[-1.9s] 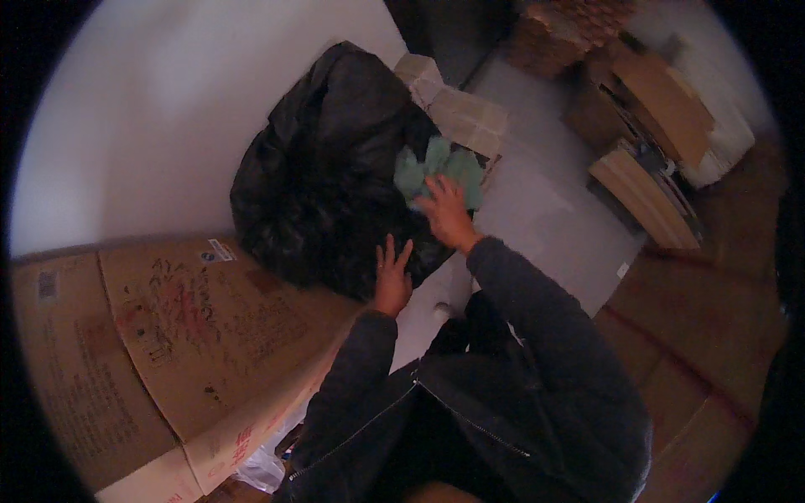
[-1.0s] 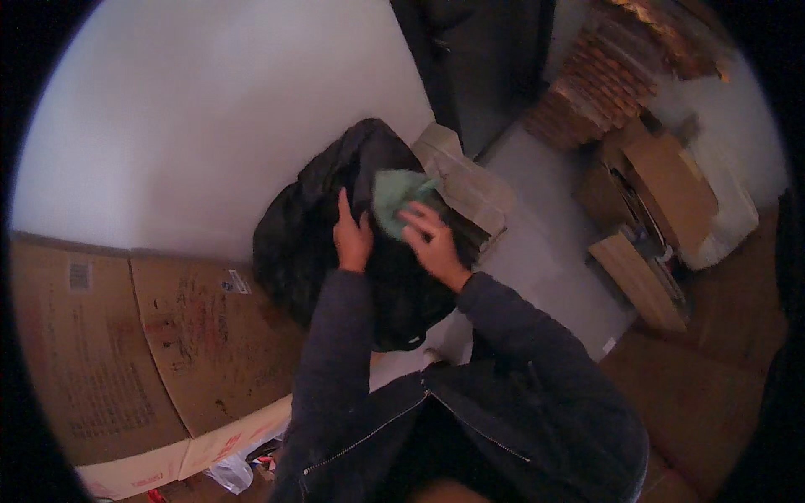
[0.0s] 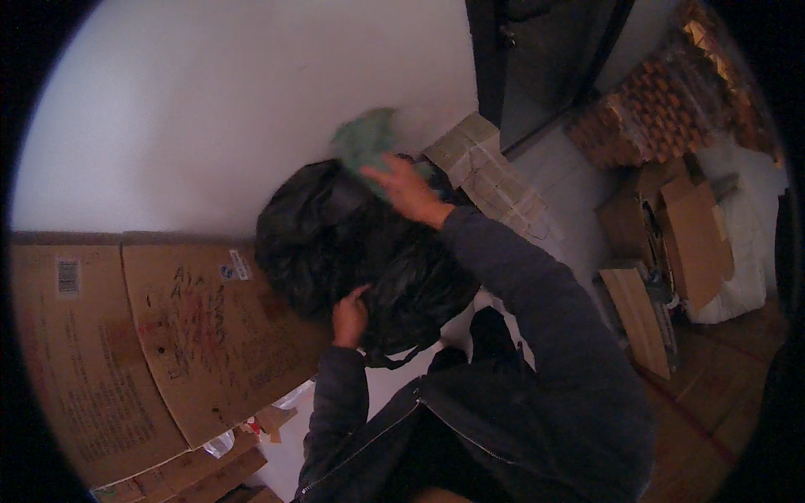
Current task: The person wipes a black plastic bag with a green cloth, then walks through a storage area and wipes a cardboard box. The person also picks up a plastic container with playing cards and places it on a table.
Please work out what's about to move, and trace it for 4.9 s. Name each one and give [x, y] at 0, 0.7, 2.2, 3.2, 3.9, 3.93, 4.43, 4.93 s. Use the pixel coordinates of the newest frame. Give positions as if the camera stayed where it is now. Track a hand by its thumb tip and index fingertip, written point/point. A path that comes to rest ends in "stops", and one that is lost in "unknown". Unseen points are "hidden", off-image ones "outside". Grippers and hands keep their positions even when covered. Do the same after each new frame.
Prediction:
green cloth: [369, 146] [387, 147] [444, 318] [478, 296] [391, 215] [395, 206] [288, 222] [432, 233]
large black plastic bag: [365, 255] [362, 246] [382, 239] [375, 236] [371, 252] [370, 253] [371, 246] [367, 239]
left hand: [357, 299]/[367, 285] [385, 279]/[358, 245] [368, 233]/[346, 209] [425, 352]/[423, 349] [286, 304]/[295, 300] [279, 299]/[289, 295] [207, 218]/[216, 209] [203, 236]/[211, 227]
right hand: [387, 183]/[369, 173] [400, 186]/[379, 169] [438, 320]/[443, 306] [485, 273]/[471, 267] [420, 226]/[396, 229] [420, 215]/[399, 218] [349, 213]/[329, 224] [446, 209]/[438, 220]

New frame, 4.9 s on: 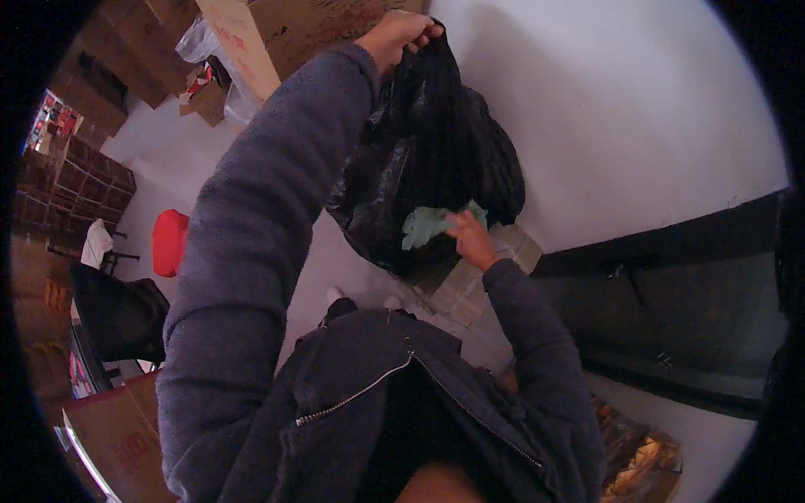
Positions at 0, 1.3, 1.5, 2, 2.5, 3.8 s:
green cloth: [435, 223] [419, 172] [403, 219] [453, 200] [318, 227] [349, 207]
large black plastic bag: [425, 166] [424, 187] [425, 181] [387, 182] [387, 182] [422, 179]
left hand: [430, 26]/[438, 32] [472, 54]/[475, 67] [441, 68]/[448, 81] [338, 116]/[320, 93] [322, 242]/[323, 231] [370, 227]/[357, 206]
right hand: [458, 233]/[448, 226] [427, 184]/[422, 170] [400, 240]/[392, 228] [477, 206]/[475, 162] [335, 243]/[326, 195] [424, 186]/[417, 160]

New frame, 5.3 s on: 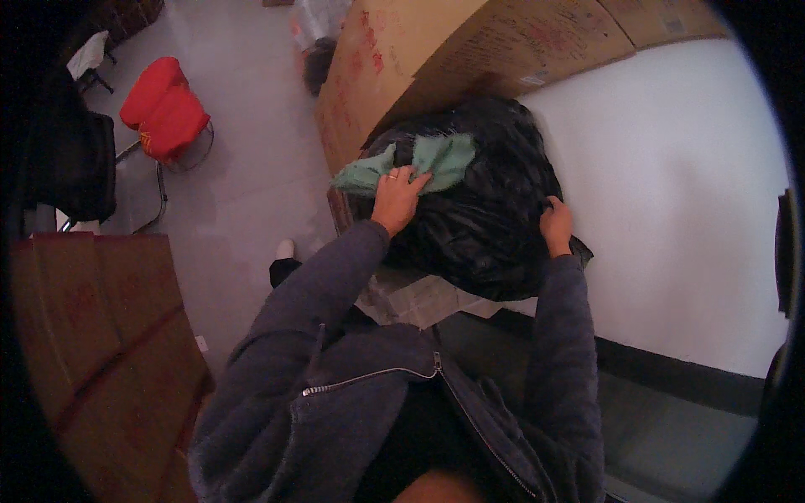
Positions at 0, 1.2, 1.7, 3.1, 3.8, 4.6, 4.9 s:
green cloth: [409, 165] [379, 140] [367, 197] [414, 225] [376, 168] [378, 175] [403, 153]
left hand: [408, 192]/[426, 172] [407, 157]/[387, 148] [383, 211]/[373, 211] [401, 245]/[404, 235] [391, 178]/[378, 168] [346, 164]/[376, 151] [388, 147]/[413, 139]
right hand: [547, 208]/[549, 196] [458, 235]/[479, 226] [469, 250]/[482, 241] [493, 250]/[498, 249] [573, 242]/[578, 227] [526, 225]/[537, 212] [529, 245]/[525, 237]

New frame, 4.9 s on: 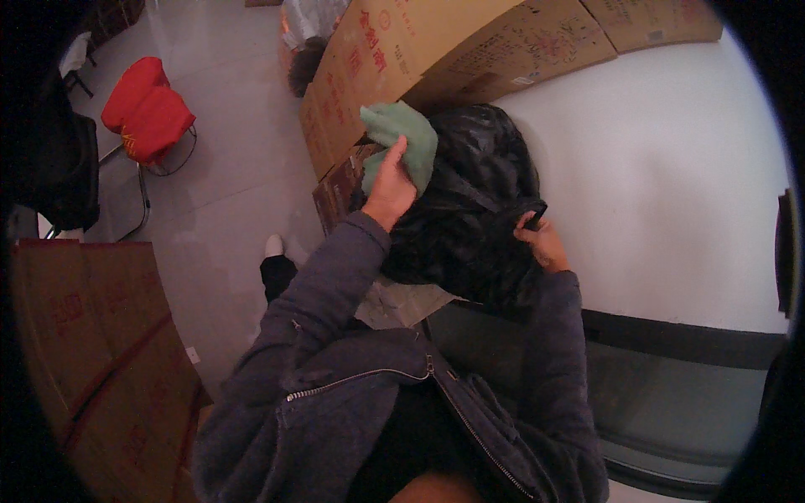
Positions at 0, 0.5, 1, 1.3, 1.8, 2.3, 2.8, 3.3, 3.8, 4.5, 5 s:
green cloth: [402, 142] [424, 187] [441, 191] [434, 185] [381, 177] [390, 184] [376, 193] [456, 159] [441, 163] [388, 157] [461, 173]
left hand: [390, 136]/[411, 130] [474, 225]/[456, 188] [487, 240]/[476, 193] [474, 229]/[466, 185] [390, 197]/[389, 178] [423, 229]/[414, 197] [382, 221]/[389, 208] [502, 190]/[492, 153] [476, 193]/[486, 167] [416, 174]/[406, 172] [525, 209]/[522, 187]
right hand: [519, 228]/[514, 221] [462, 238]/[473, 231] [497, 222]/[490, 215] [511, 214]/[501, 214] [522, 211]/[513, 205] [535, 195]/[523, 194] [527, 207]/[522, 207] [526, 189]/[521, 189] [537, 176]/[526, 177] [559, 176]/[549, 174] [556, 170]/[548, 170]

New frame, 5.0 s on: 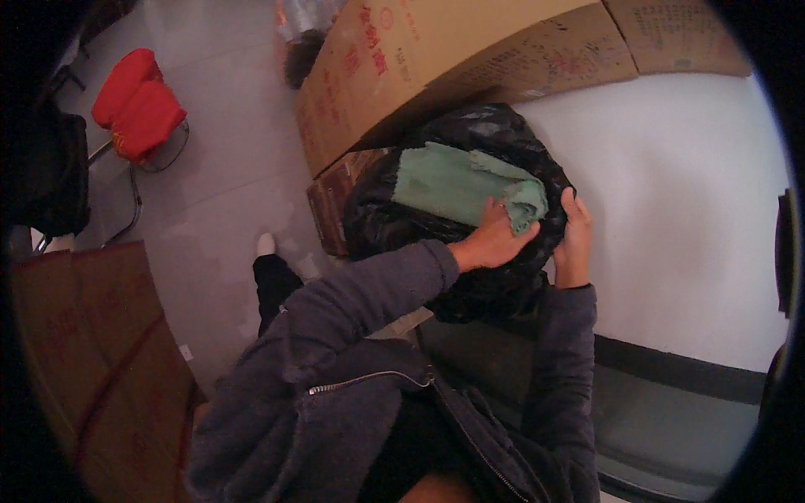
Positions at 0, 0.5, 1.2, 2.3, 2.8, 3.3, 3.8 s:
green cloth: [468, 186] [426, 157] [372, 164] [349, 217] [356, 240] [373, 180] [431, 182]
left hand: [532, 228]/[530, 203] [412, 147]/[419, 139] [386, 172]/[374, 171] [390, 225]/[372, 203] [362, 237]/[365, 241] [412, 179]/[401, 171] [502, 228]/[492, 210]
right hand: [566, 189]/[557, 187] [540, 227]/[538, 231] [461, 279]/[462, 268] [480, 249]/[485, 239] [490, 233]/[495, 225] [511, 236]/[534, 219] [511, 216]/[500, 211]

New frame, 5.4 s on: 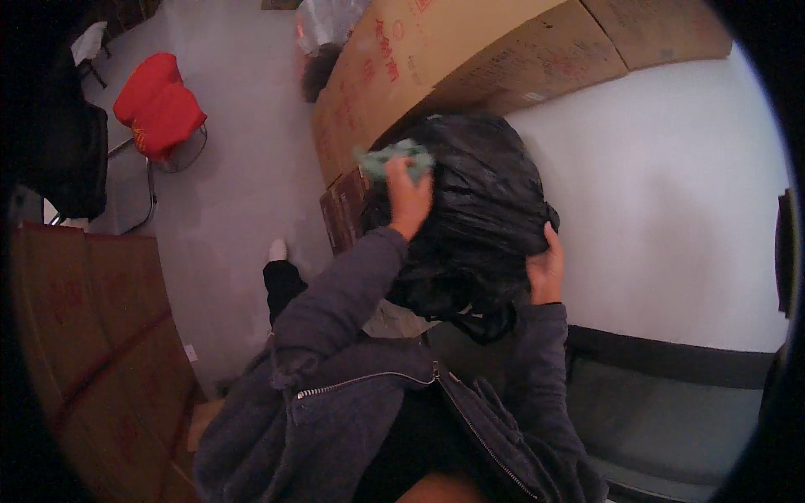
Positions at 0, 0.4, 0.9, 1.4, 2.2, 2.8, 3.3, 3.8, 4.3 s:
green cloth: [399, 161] [498, 164] [435, 139] [401, 155] [391, 173] [378, 237] [366, 278] [398, 259] [391, 230]
large black plastic bag: [465, 216] [457, 211] [462, 219] [460, 222] [456, 216] [444, 216] [432, 211] [451, 194] [454, 190]
left hand: [428, 176]/[413, 163] [514, 209]/[530, 197] [417, 152]/[420, 133] [388, 162]/[378, 151] [382, 182]/[387, 178] [379, 253]/[372, 233] [375, 288]/[373, 269] [400, 272]/[393, 251] [368, 242]/[375, 205]
right hand: [551, 223]/[542, 212] [548, 236]/[538, 225] [517, 246]/[512, 243] [480, 268]/[500, 273] [462, 284]/[467, 270] [492, 251]/[490, 242] [490, 228]/[494, 217] [509, 206]/[519, 200] [489, 188]/[507, 178]

